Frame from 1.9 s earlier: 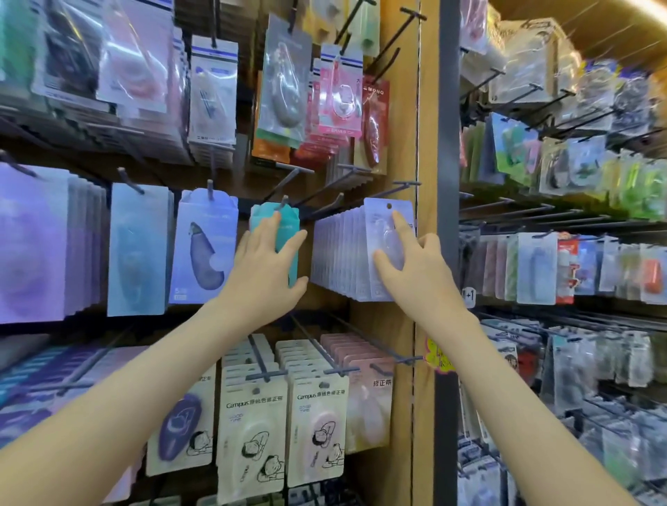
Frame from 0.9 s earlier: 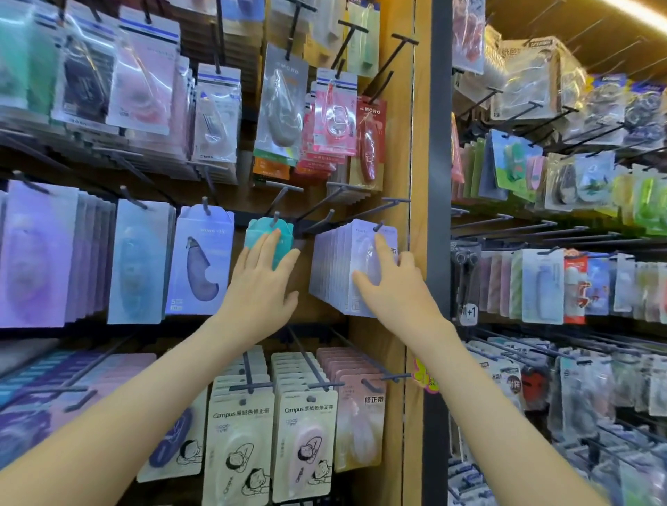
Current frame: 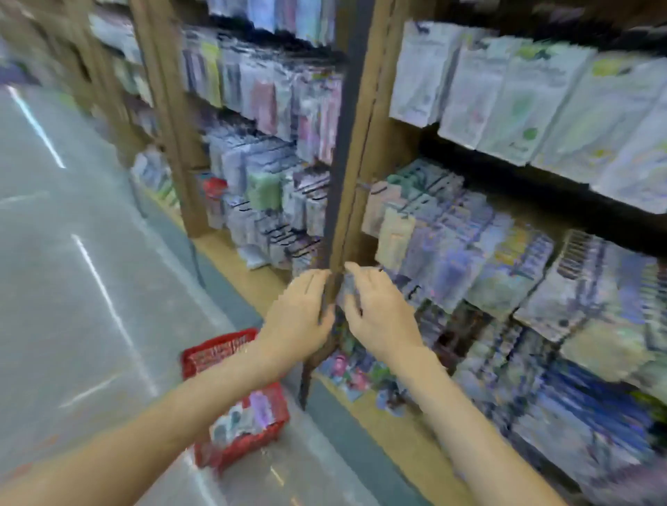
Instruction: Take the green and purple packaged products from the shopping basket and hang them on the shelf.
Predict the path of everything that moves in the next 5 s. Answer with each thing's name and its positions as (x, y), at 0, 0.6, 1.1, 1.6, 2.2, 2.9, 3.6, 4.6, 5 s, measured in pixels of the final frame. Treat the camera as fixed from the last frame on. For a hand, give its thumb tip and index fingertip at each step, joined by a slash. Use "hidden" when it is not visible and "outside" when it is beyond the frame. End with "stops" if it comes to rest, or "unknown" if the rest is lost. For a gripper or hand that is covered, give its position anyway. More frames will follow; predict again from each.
purple correction tape pack: (261, 409) (261, 409) (260, 400) (261, 396) (250, 384) (242, 277) (560, 257) outside outside
pink correction tape pack: hidden (246, 432) (246, 432) (246, 432) (238, 390) (220, 273) (460, 228) outside outside
left hand: (330, 305)/(330, 276) (190, 381)/(189, 374) (237, 415)/(234, 403) (250, 412)/(246, 404) (243, 390)/(241, 394) (231, 277)/(238, 275) (496, 218)/(500, 208) outside outside
right hand: (350, 295)/(349, 264) (261, 380)/(257, 363) (254, 413)/(266, 397) (258, 408)/(265, 393) (242, 395)/(253, 375) (225, 285)/(251, 271) (484, 274)/(598, 186) outside outside

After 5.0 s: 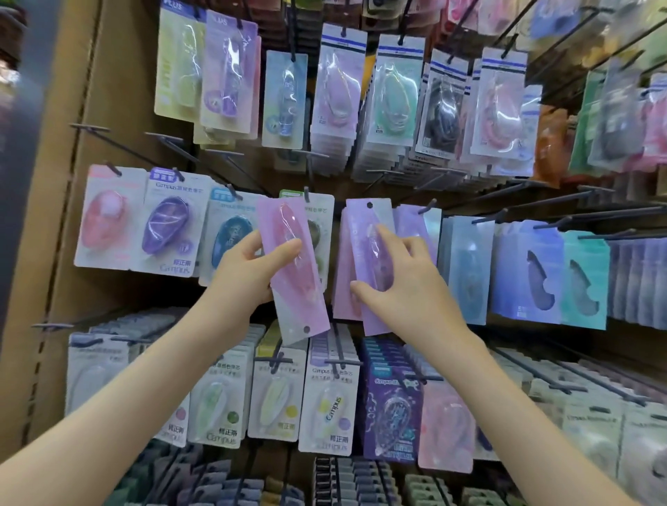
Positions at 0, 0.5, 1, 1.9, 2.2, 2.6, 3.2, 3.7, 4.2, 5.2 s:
purple correction tape pack: (373, 261) (356, 262) (369, 249) (366, 255) (374, 247) (305, 227) (285, 244) (400, 253) (432, 262) (419, 259)
pink correction tape pack: (293, 267) (301, 275) (345, 328) (472, 273) (470, 270) (400, 265) (363, 266) (367, 260) stops
left hand: (298, 240)/(304, 227) (302, 245)/(307, 239) (381, 329)/(381, 293) (382, 266)/(344, 210) (387, 242)/(359, 194) (337, 219)/(295, 179) (306, 244)/(277, 200) (418, 295)/(403, 217) (374, 274)/(372, 231) (377, 297)/(362, 247)
right hand: (353, 276)/(374, 216) (343, 288)/(363, 231) (395, 314)/(371, 293) (457, 278)/(481, 216) (457, 273)/(478, 218) (386, 271)/(401, 213) (349, 270)/(369, 222) (393, 257)/(392, 267) (433, 234)/(428, 252) (384, 282)/(408, 221)

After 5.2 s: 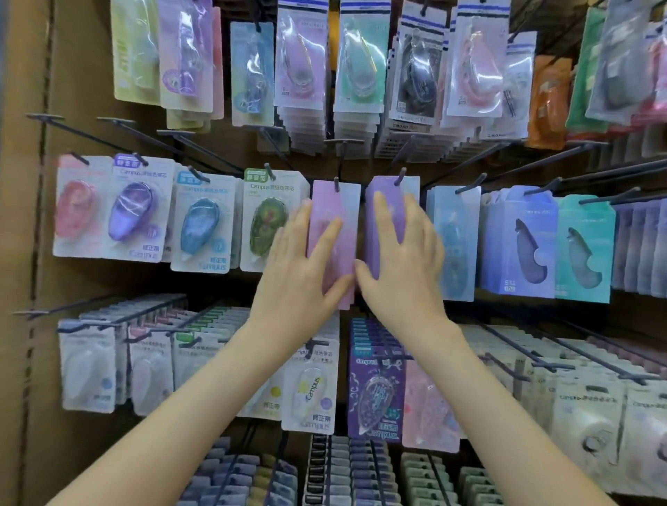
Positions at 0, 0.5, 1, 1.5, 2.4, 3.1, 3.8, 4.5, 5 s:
green correction tape pack: hidden hidden hidden outside outside outside outside outside (193, 302)
green correction tape pack: hidden hidden hidden hidden outside outside outside outside (357, 304)
left hand: (348, 273)/(333, 222) outside unknown
right hand: (357, 257)/(378, 190) outside outside outside outside outside outside outside/(172, 469) (328, 320)/(355, 213)

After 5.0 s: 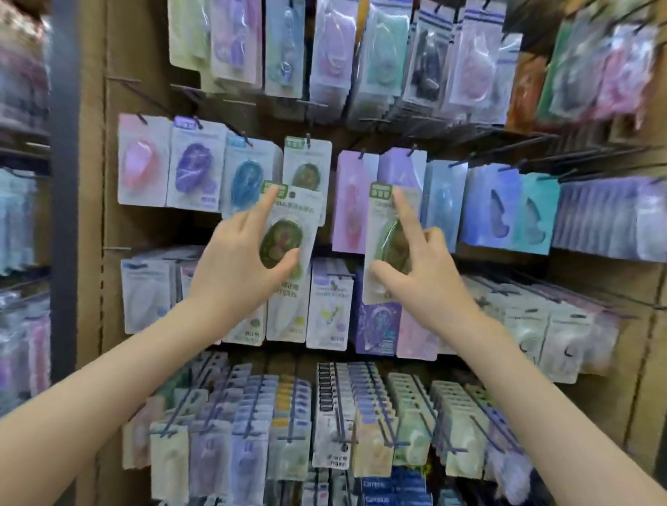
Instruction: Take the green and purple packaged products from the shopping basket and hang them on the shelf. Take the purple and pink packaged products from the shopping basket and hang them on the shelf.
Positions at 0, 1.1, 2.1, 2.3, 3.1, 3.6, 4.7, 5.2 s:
green correction tape pack: (283, 240) (233, 172) (309, 178) (310, 179) (305, 187) (299, 178) stops
green correction tape pack: (392, 244) (307, 178) hidden hidden hidden hidden hidden hidden
left hand: (294, 246)/(271, 178) (247, 178)/(221, 111) (318, 174)/(290, 121) (320, 176)/(291, 128) (314, 188)/(289, 147) (55, 361)/(17, 313) outside outside
right hand: (371, 255)/(394, 183) (290, 184)/(307, 130) (337, 191)/(336, 165) (344, 201)/(353, 163) (339, 209)/(355, 164) (89, 319)/(95, 253) outside outside

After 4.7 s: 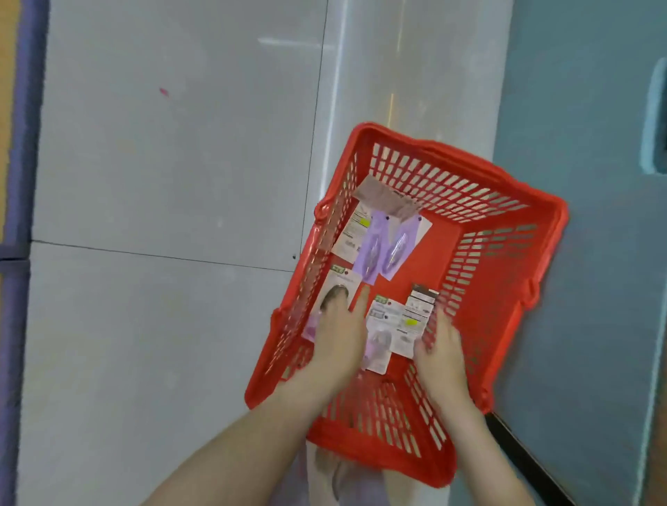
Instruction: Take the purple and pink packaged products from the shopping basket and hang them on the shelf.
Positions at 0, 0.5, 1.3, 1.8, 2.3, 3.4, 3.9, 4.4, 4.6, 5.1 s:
left hand: (362, 323)/(363, 280) (375, 273)/(380, 264) unknown
right hand: (421, 345)/(437, 308) (400, 253)/(423, 229) unknown

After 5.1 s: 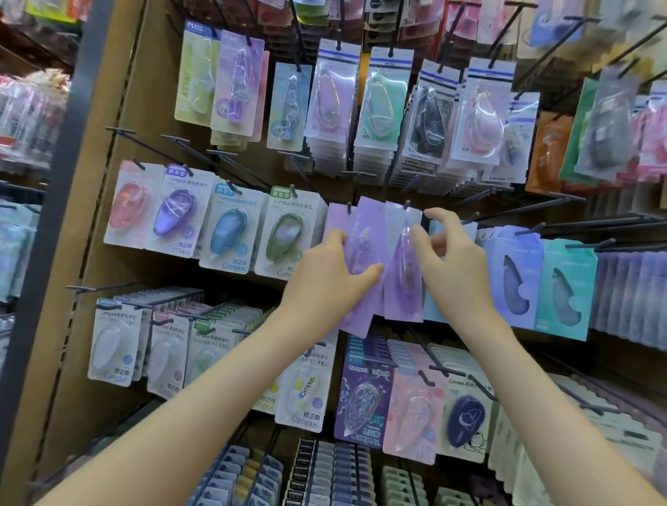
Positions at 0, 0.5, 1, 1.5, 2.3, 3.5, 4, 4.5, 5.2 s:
purple correction tape pack: (365, 263) (405, 255) (401, 264) (400, 250) (384, 271) hidden hidden hidden hidden
left hand: (381, 259)/(346, 230) (421, 244)/(383, 199) (382, 238)/(385, 211) (351, 274)/(349, 236) (175, 375)/(172, 320) unknown
right hand: (415, 224)/(423, 205) (423, 236)/(418, 190) (399, 233)/(414, 207) (367, 271)/(386, 219) (187, 365)/(211, 305) outside outside outside outside

